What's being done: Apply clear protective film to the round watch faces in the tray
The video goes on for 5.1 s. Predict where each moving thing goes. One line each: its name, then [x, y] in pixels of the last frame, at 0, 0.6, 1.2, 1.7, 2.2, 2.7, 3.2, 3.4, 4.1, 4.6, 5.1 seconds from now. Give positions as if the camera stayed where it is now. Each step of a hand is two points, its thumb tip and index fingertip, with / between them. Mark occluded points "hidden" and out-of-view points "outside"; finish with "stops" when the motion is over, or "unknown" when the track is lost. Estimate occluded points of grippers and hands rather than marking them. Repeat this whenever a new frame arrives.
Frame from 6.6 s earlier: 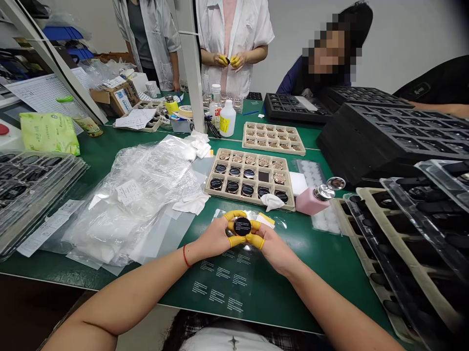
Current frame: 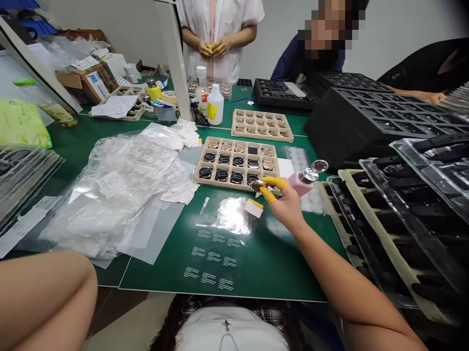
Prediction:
round watch face: [257, 184] [226, 219] [227, 225] [226, 222] [226, 219] [225, 216] [222, 211] [223, 210] [224, 210] [206, 192] [208, 191]
small white wiping cloth: [260, 188] [260, 188] [260, 188] [261, 188] [301, 189] [312, 178] [236, 211] [230, 222] [242, 207] [261, 185] [261, 185]
clear sheet of printed protective films: [218, 243] [218, 243] [218, 243] [218, 243] [218, 243] [218, 243] [218, 243] [218, 243] [218, 243] [217, 245] [226, 227]
right hand: [262, 188]/[260, 183] [239, 222]/[232, 221] [233, 225]/[227, 228] [267, 193]/[264, 184] [302, 177]/[301, 179] [302, 179]/[298, 173] [230, 209]/[222, 206] [227, 216]/[217, 215] [236, 201]/[230, 200] [231, 215]/[230, 202] [240, 196]/[238, 193]

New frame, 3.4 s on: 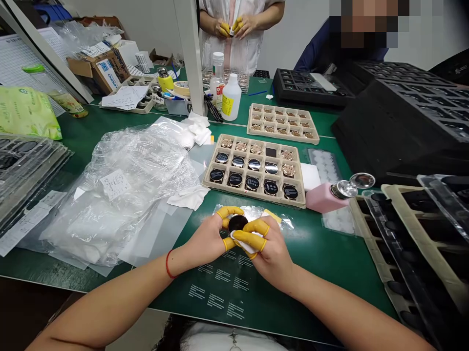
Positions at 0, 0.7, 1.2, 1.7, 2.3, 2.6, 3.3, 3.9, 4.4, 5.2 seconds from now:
round watch face: [237, 225] [239, 227] [218, 200] [222, 202] [218, 202] [213, 201] [223, 205] [239, 226] stops
small white wiping cloth: [245, 242] [260, 222] [282, 195] stops
clear sheet of printed protective films: [226, 271] [226, 271] [227, 263] [241, 249] [240, 242] [249, 237] [256, 245] [234, 280] stops
left hand: [243, 239]/[245, 216] [249, 239]/[246, 217] [227, 209]/[223, 193] [231, 215]/[225, 192] [229, 210]/[218, 192] [225, 211]/[211, 190] [235, 218]/[224, 196] [248, 240]/[245, 216] stops
right hand: [244, 237]/[231, 235] [254, 217]/[247, 215] [244, 228]/[244, 212] [258, 210]/[255, 204] [261, 220]/[259, 193] [265, 215]/[258, 195] [280, 206]/[280, 208] [245, 217]/[246, 222] stops

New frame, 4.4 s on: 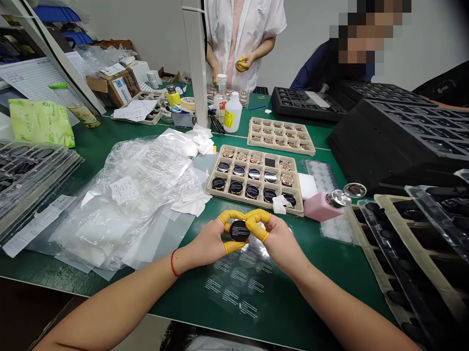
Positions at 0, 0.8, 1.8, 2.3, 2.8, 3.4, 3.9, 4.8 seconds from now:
round watch face: [240, 231] [239, 230] [238, 227] [239, 229] [241, 233] [234, 223] [235, 225] [237, 227]
small white and yellow scraper card: hidden hidden [270, 228] [253, 227] [252, 225] [239, 237] [243, 236] [262, 223]
round clear printed protective film: [240, 231] [239, 230] [238, 227] [240, 229] [241, 233] [234, 223] [235, 225] [237, 227]
left hand: [251, 245]/[246, 221] [248, 244]/[246, 220] [246, 240]/[246, 220] [249, 245]/[247, 222] [248, 246]/[249, 225] [240, 238]/[240, 217] [243, 240]/[242, 221] [244, 241]/[243, 219]
right hand: [246, 223]/[246, 227] [247, 224]/[246, 227] [273, 228]/[276, 224] [262, 232]/[256, 227] [257, 224]/[249, 219] [249, 240]/[240, 238] [259, 235]/[243, 237] [273, 221]/[261, 210]

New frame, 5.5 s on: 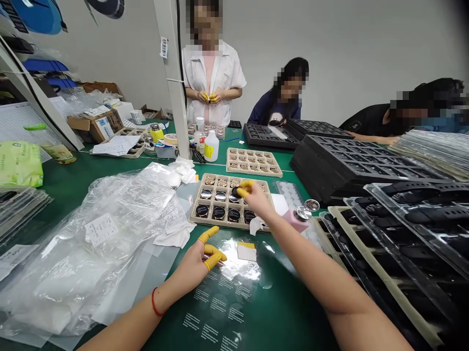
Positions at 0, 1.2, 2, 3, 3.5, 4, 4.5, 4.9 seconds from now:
round watch face: [237, 191] [248, 187] stops
round watch face: [222, 182] [219, 255] [224, 260] [224, 257] [222, 260] [226, 265] [227, 270] [227, 269]
left hand: [222, 254]/[220, 232] [229, 265]/[224, 239] [232, 274]/[226, 247] [235, 269]/[227, 244] [232, 279]/[232, 249] [233, 285]/[234, 254] [233, 293]/[237, 261] [234, 292]/[236, 261]
right hand: [239, 192]/[236, 191] [229, 259]/[218, 259] [228, 257]/[231, 257] [226, 273]/[227, 259] [234, 261]/[231, 267] [243, 238]/[238, 241] [256, 227]/[252, 218] [255, 233]/[249, 222]

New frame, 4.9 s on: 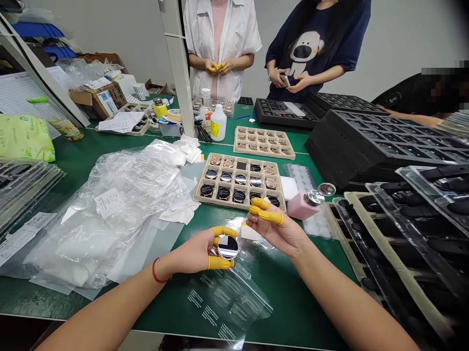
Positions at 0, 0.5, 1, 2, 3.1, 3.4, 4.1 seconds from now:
round watch face: [228, 247] [228, 247] [228, 246] [223, 233] [216, 222] [216, 223] [227, 235]
small white wiping cloth: [266, 204] [266, 204] [266, 204] [228, 231] hidden hidden hidden
clear sheet of printed protective films: [227, 295] [227, 295] [227, 295] [227, 295] [230, 257] [231, 257] [226, 284]
left hand: [234, 267]/[239, 239] [234, 267]/[238, 238] [234, 266]/[238, 237] [233, 246]/[230, 223] [223, 231]/[217, 213] [224, 233]/[219, 214] [236, 247]/[235, 224]
right hand: [259, 213]/[254, 202] [256, 213]/[254, 208] [257, 211]/[255, 206] [230, 232]/[223, 231] [245, 219]/[241, 218] [244, 221]/[244, 223] [232, 226]/[232, 229]

